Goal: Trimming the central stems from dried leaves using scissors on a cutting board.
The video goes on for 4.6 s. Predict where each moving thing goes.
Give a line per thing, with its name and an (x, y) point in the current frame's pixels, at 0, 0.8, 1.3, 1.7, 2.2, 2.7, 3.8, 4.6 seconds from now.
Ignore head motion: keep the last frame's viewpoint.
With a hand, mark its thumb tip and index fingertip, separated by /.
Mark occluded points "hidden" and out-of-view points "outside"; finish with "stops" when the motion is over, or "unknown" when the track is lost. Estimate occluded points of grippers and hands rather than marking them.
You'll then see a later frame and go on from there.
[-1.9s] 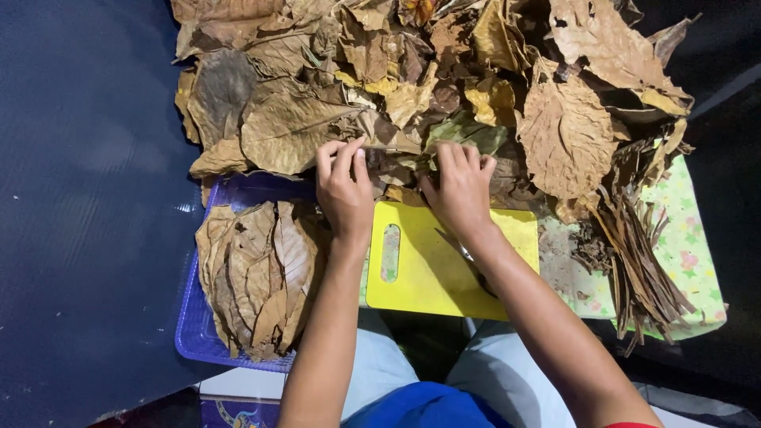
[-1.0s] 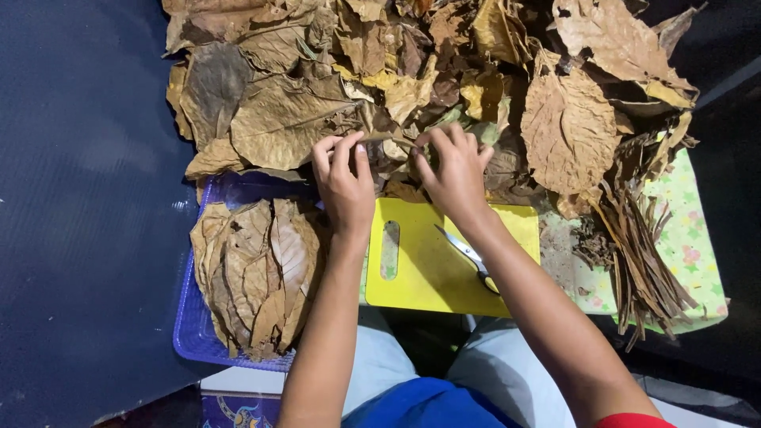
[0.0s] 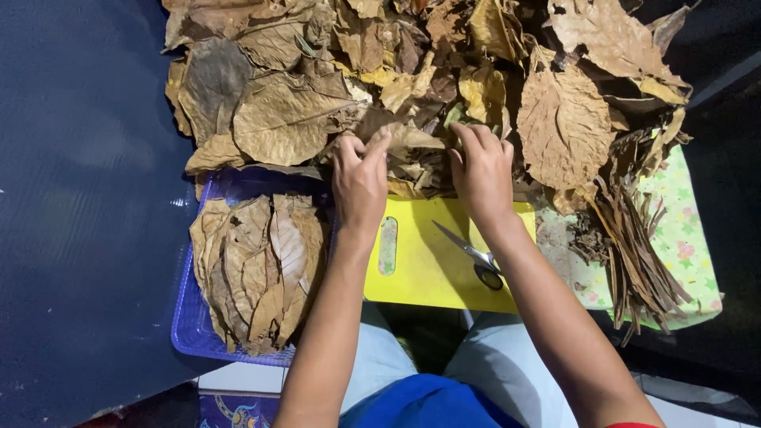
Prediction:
brown dried leaf: (401, 136) (407, 137) (407, 147) (415, 151) (448, 201) (456, 232) (444, 234) (438, 247)
left hand: (380, 154)/(388, 140) (381, 158)/(391, 138) (390, 168)/(401, 150) (386, 174)/(381, 135) (387, 202)/(386, 153) (414, 234)/(421, 205) (419, 242)/(426, 208) (419, 257)/(417, 248)
right hand: (453, 156)/(451, 124) (465, 155)/(459, 124) (446, 164)/(454, 145) (489, 173)/(488, 163) (557, 258)/(554, 249) (527, 286)/(535, 271) (509, 300)/(506, 281) (503, 290)/(497, 280)

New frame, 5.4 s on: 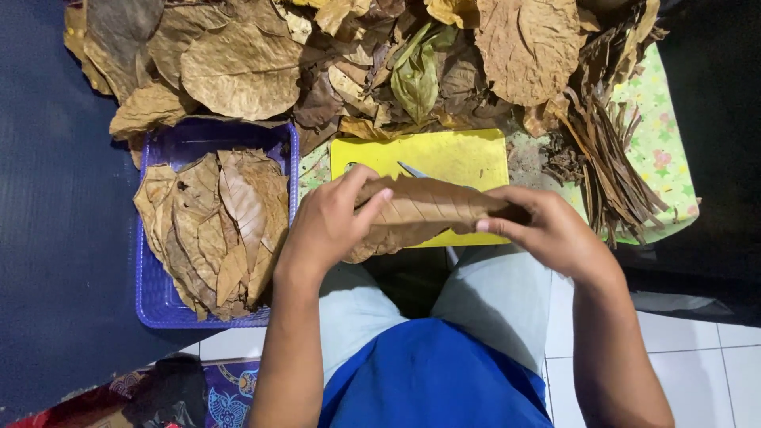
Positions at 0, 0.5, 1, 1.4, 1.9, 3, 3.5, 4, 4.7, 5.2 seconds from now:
brown dried leaf: (410, 212) (405, 182) (387, 190) (386, 195) (384, 194) (385, 193) (389, 192) (385, 191) stops
black-handled scissors: (426, 181) (426, 181) (426, 181) (426, 181) (466, 184) (524, 222) (517, 211) (506, 199) (499, 198) (503, 205)
left hand: (385, 198)/(375, 188) (415, 193)/(407, 153) (414, 224)/(398, 187) (436, 217)/(431, 181) (429, 209)/(426, 175) (474, 184)/(474, 161) (472, 183)/(469, 176) (469, 186)/(474, 164) (458, 201)/(475, 170) (460, 198)/(466, 174)
right hand: (485, 226)/(477, 209) (467, 195)/(467, 182) (478, 199)/(476, 184) (496, 171)/(503, 156) (455, 215)/(457, 191) (514, 271)/(513, 251) (503, 256)/(509, 239) (492, 233)/(501, 224) (485, 224)/(497, 220) (497, 234)/(511, 222)

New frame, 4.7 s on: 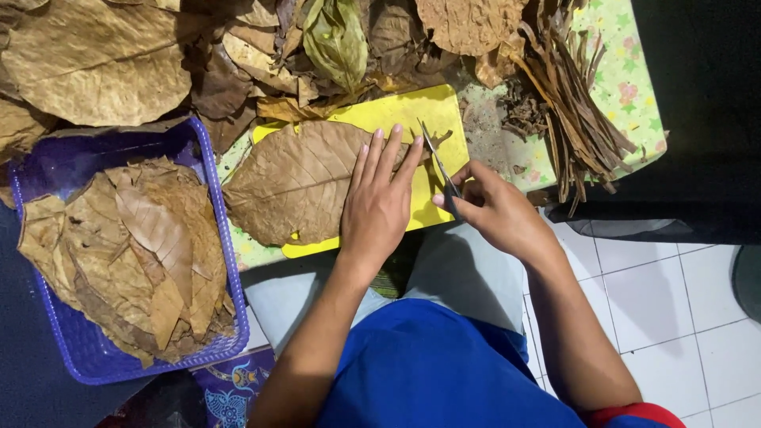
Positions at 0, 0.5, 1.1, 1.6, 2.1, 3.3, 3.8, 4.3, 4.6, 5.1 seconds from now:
black-handled scissors: (445, 176) (453, 180) (448, 177) (448, 177) (442, 169) (492, 171) (498, 163) (489, 156) (484, 153) (480, 154)
small brown stem tip: (444, 137) (444, 137) (475, 125) hidden hidden hidden hidden hidden hidden hidden
left hand: (407, 177)/(420, 139) (407, 175)/(411, 144) (404, 180)/(410, 157) (407, 179)/(411, 159) (371, 170)/(380, 153) (368, 155)/(373, 145) (375, 154)/(379, 145) (374, 155)/(382, 145) (375, 156)/(383, 144) (361, 204)/(323, 168)
right hand: (438, 203)/(453, 193) (453, 209)/(468, 191) (472, 132)/(476, 117) (531, 114)/(533, 115) (450, 202)/(453, 175) (514, 209)/(506, 178) (538, 194)/(520, 163) (521, 165)/(499, 151) (521, 160)/(500, 147) (517, 163)/(494, 146)

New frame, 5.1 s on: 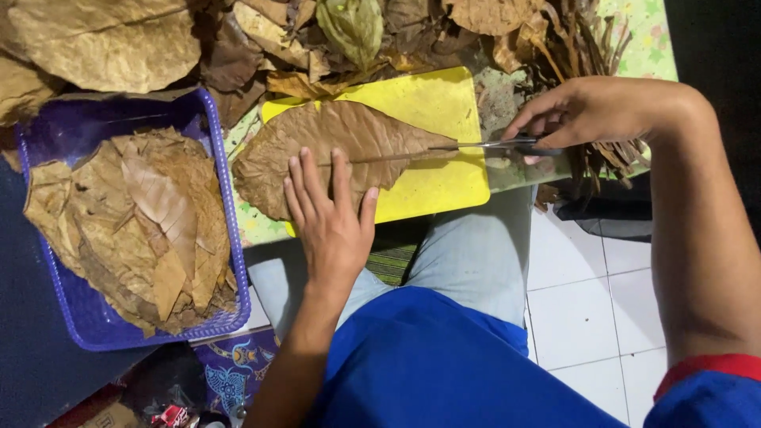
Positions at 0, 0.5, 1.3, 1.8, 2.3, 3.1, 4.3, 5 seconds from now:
black-handled scissors: (499, 144) (501, 148) (502, 148) (499, 148) (493, 150) (484, 150) (476, 152) (473, 153)
left hand: (374, 190)/(336, 151) (379, 201)/(397, 156) (382, 199)/(397, 155) (382, 198)/(395, 154) (386, 196)/(389, 153) (384, 198)/(391, 153) (389, 193)/(371, 149) (391, 192)/(375, 149)
right hand: (538, 155)/(514, 136) (541, 160)/(516, 143) (553, 149)/(519, 138) (538, 157)/(512, 143) (545, 148)/(508, 138) (527, 158)/(498, 144) (523, 150)/(489, 145) (506, 167)/(483, 153)

